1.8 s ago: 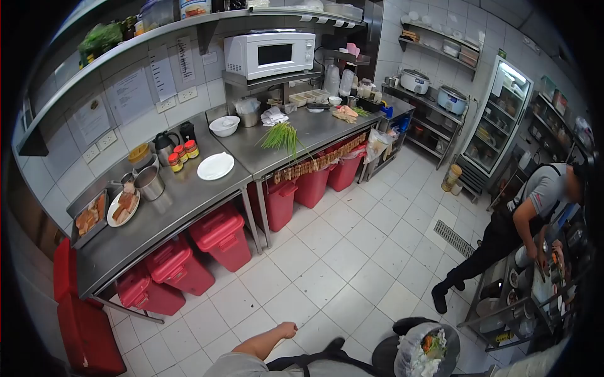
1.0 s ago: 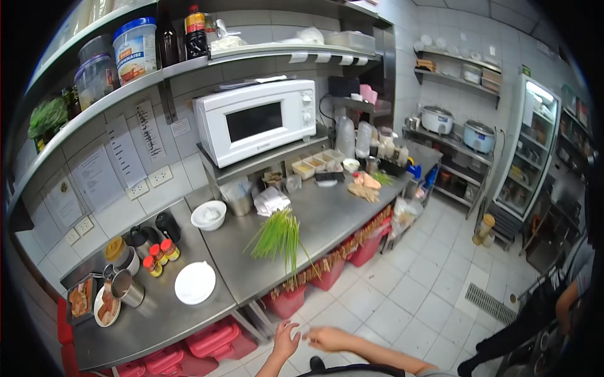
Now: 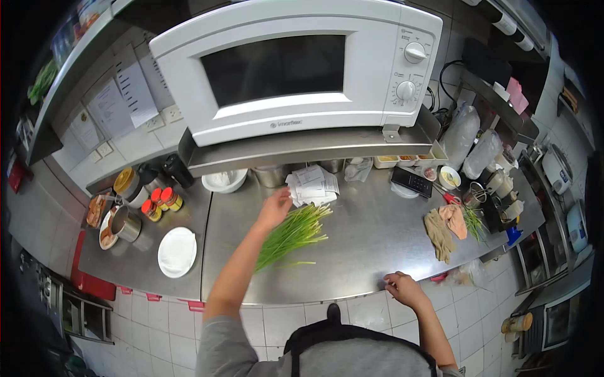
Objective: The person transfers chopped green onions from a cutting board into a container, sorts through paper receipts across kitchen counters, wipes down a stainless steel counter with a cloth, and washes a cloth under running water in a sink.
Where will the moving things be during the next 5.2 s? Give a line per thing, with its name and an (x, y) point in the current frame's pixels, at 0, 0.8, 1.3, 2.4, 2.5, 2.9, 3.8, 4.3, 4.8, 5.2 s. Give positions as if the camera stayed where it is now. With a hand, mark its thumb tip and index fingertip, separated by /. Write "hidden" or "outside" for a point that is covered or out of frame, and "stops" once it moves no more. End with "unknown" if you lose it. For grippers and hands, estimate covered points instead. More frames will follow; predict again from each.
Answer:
pile of paper receipts: (312, 186) (379, 220) (408, 221) stops
flat printed receipt: hidden (382, 192) (422, 185) (405, 211) (404, 213) (403, 214) (401, 228) (414, 221) (370, 187) (365, 188)
curled white receipt: hidden hidden hidden hidden hidden hidden (410, 204) (426, 200) (439, 202) (424, 221)
left hand: (289, 201)/(290, 194) (373, 199)/(379, 187) (386, 198)/(385, 187) (393, 213)/(395, 204) (386, 219)/(388, 210) (388, 219)/(388, 216) (392, 235)/(389, 222) (404, 219)/(401, 214) (361, 194)/(362, 182) (400, 232)/(406, 228)
right hand: (388, 288)/(387, 281) (393, 208)/(392, 203) (421, 192)/(427, 179) (410, 225)/(410, 221) (411, 225)/(410, 222) (409, 227)/(409, 221) (424, 215)/(424, 214) (442, 210)/(443, 211) (454, 211)/(453, 216) (427, 233)/(428, 226)

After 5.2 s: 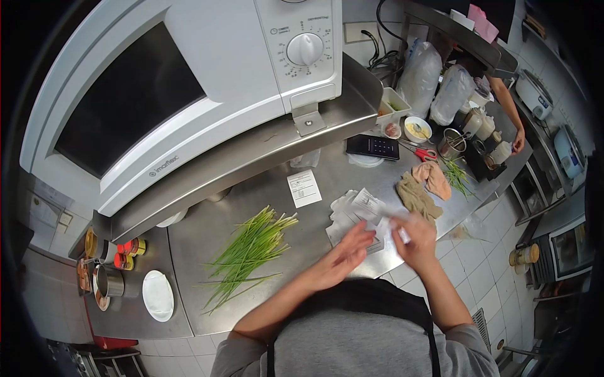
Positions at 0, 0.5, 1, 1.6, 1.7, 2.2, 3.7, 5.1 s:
pile of paper receipts: (357, 217) (357, 217) (357, 217) (358, 207) (354, 196) (331, 167) (331, 167) (293, 185)
flat printed receipt: (304, 188) (304, 188) (304, 188) (308, 187) (309, 186) (266, 199) (329, 237) hidden
curled white receipt: (389, 215) (372, 238) (364, 202) (354, 212) hidden hidden hidden hidden
small rolled receipt: (345, 230) (345, 230) (345, 230) (345, 230) (345, 230) (345, 230) (326, 204) hidden
left hand: (356, 243)/(367, 230) (361, 244)/(369, 236) (356, 198)/(353, 203) (304, 186)/(294, 186) (303, 185)/(296, 186) (262, 200)/(259, 194) (300, 212)/(319, 213) (283, 186)/(264, 175)
right hand: (396, 229)/(395, 222) (375, 251)/(382, 228) (377, 195)/(377, 202) (357, 218)/(368, 206) (352, 213)/(360, 196) (359, 213)/(359, 205) (332, 214)/(322, 199) (417, 186)/(419, 170)

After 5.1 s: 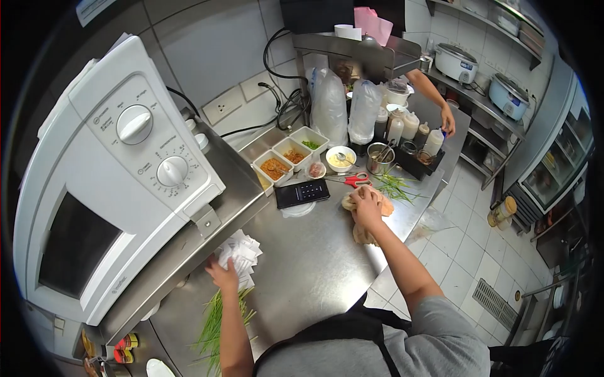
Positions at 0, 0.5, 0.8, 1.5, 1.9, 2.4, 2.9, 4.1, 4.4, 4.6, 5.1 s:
bunch of green onions: (217, 325) (219, 319) (234, 336) (213, 347) (216, 348) (217, 347) (207, 338) stops
pile of paper receipts: (238, 256) (233, 263) (233, 263) (233, 263) (231, 258) (220, 262) stops
tan cloth: (361, 219) (360, 219) (360, 219) (353, 210) (329, 243) (248, 288) (315, 305) (337, 246) (337, 246) (337, 246) (397, 225)
peach cloth: (382, 203) (382, 203) (382, 203) (382, 203) (382, 203) (382, 203) (382, 203) (396, 200) (374, 198) (345, 239) (413, 226)
left hand: (230, 260)/(211, 254) (236, 325)/(202, 303) (253, 336)/(232, 322) (239, 310)/(227, 298) (227, 283)/(228, 269) (241, 337)/(220, 324) (220, 311)/(201, 308) (353, 221)/(352, 203) (305, 264)/(294, 252) (299, 283)/(290, 274) (338, 256)/(340, 248)
right hand: (354, 215)/(352, 199) (328, 245)/(329, 224) (330, 249)/(329, 230) (353, 228)/(349, 222) (319, 253)/(321, 232) (251, 294)/(232, 291) (309, 297)/(298, 301) (391, 170)/(387, 172) (365, 178)/(360, 176) (341, 232)/(328, 222) (409, 234)/(406, 224)

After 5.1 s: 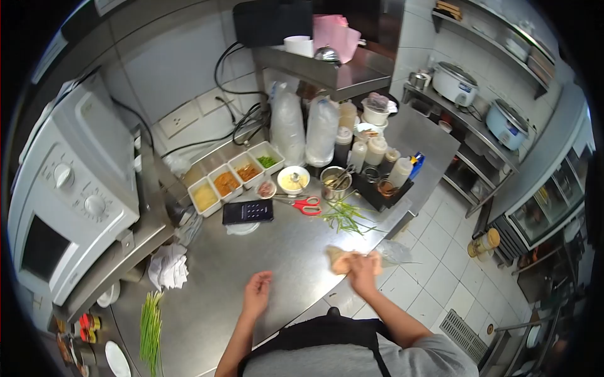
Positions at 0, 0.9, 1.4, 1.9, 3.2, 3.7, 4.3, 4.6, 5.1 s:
tan cloth: (340, 258) (407, 283) (441, 335) (513, 262) (547, 247) (564, 280) (575, 275) hidden (584, 253)
peach cloth: (357, 262) (410, 270) (447, 328) (522, 266) (553, 272) (560, 287) (575, 276) hidden hidden
left hand: (267, 282)/(270, 274) (290, 151)/(276, 140) (287, 144)/(277, 138) (442, 156)/(441, 151) (550, 251)/(550, 249) (566, 269)/(568, 272) (574, 252)/(575, 252) stops
right hand: (351, 271)/(348, 259) (417, 275)/(414, 269) (452, 325)/(448, 326) (530, 262)/(522, 251) (559, 269)/(552, 271) (565, 287)/(564, 287) unknown

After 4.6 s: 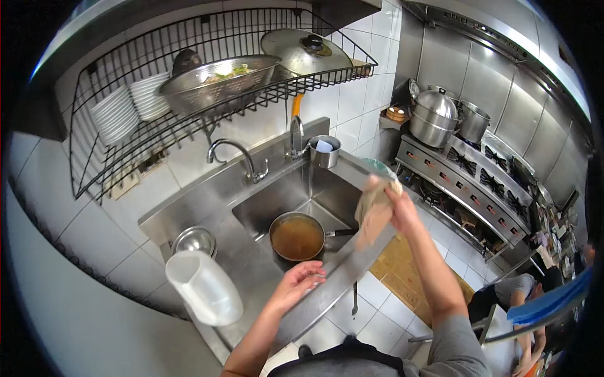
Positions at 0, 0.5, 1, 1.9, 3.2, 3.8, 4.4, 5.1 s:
tan cloth: (376, 200) (328, 131) (316, 154) (323, 131) (308, 177) (311, 181) (300, 166) (303, 183)
peach cloth: (372, 222) (335, 135) (319, 151) (331, 137) (319, 179) (324, 175) (314, 175) (312, 185)
left hand: (315, 278)/(319, 264) (308, 199)/(308, 194) (313, 163)/(313, 155) (310, 186)/(301, 186) (302, 171)/(302, 175) (315, 149)/(309, 151) (289, 174)/(297, 170) (293, 177)/(299, 175)
right hand: (386, 187)/(379, 184) (330, 123)/(328, 123) (318, 155)/(315, 153) (323, 125)/(318, 125) (294, 155)/(295, 157) (314, 163)/(306, 161) (296, 156)/(294, 159) (296, 164)/(298, 170)

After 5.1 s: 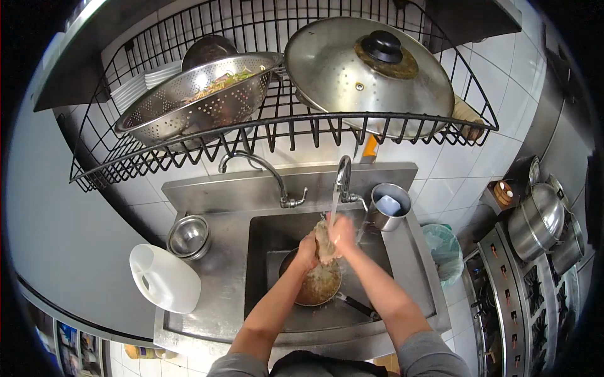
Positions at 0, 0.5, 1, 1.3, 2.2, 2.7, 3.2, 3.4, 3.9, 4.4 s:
tan cloth: (324, 240) (333, 227) (325, 221) (321, 232) (344, 241) (328, 224) (328, 235) stops
peach cloth: (332, 249) (318, 249) (320, 232) (323, 237) (329, 250) (328, 234) (326, 243) (326, 246) (321, 247) (317, 247)
left hand: (315, 228)/(327, 227) (301, 246)/(306, 252) (294, 220)/(310, 217) (313, 227)/(325, 225) (337, 210)/(331, 204) (309, 220)/(319, 224) (319, 230)/(327, 234) (317, 223)/(325, 226) (321, 229)/(327, 232) (330, 250)/(307, 219)
right hand: (326, 215)/(328, 221) (344, 202)/(337, 202) (340, 205)/(332, 208) (311, 233)/(317, 237) (331, 225)/(330, 222) (345, 208)/(342, 210) (311, 230)/(316, 234) (329, 213)/(330, 219) (309, 226)/(310, 233) (319, 215)/(318, 220)

